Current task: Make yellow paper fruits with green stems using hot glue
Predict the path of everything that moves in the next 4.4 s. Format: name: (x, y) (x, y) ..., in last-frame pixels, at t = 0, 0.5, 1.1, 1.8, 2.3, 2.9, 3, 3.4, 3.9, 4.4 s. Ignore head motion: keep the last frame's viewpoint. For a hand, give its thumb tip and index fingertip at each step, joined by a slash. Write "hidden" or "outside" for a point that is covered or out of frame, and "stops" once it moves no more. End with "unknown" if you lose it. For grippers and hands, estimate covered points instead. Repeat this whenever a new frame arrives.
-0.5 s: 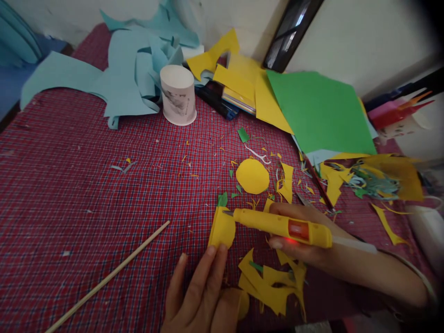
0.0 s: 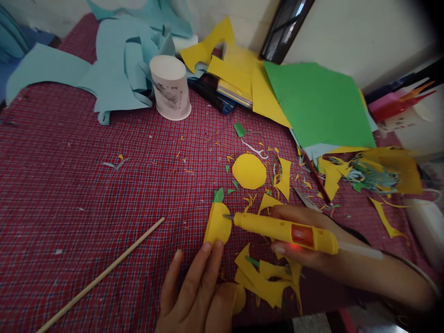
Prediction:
yellow hot glue gun: (288, 231) (284, 257) (280, 242) (278, 224) (277, 263) (283, 233) (283, 251) (288, 245) (279, 241) (284, 246)
left hand: (225, 294)/(230, 291) (223, 299)/(229, 291) (224, 297)/(230, 291) (225, 295)/(229, 288) (225, 304)/(230, 289) (226, 301)/(230, 288) (227, 302)/(231, 290) (226, 296)/(229, 289) stops
right hand: (268, 246)/(280, 245) (265, 274)/(280, 266) (259, 257)/(272, 250) (257, 238)/(272, 236) (260, 279)/(273, 270) (261, 248)/(274, 245) (262, 257)/(277, 252) (267, 255)/(279, 251) (262, 257)/(275, 249) (265, 256)/(277, 249)

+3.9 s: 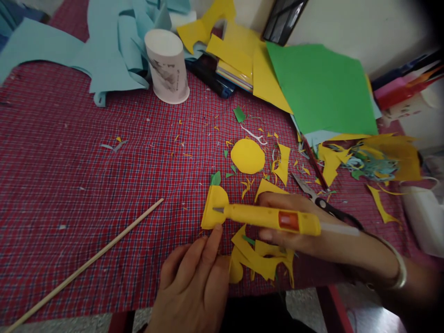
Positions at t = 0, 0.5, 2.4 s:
yellow hot glue gun: (274, 218) (279, 224) outside
folded yellow paper circle: (236, 270) (236, 270) (254, 303)
left hand: (224, 269)/(227, 263) (223, 270)/(226, 264) (272, 327)/(261, 309)

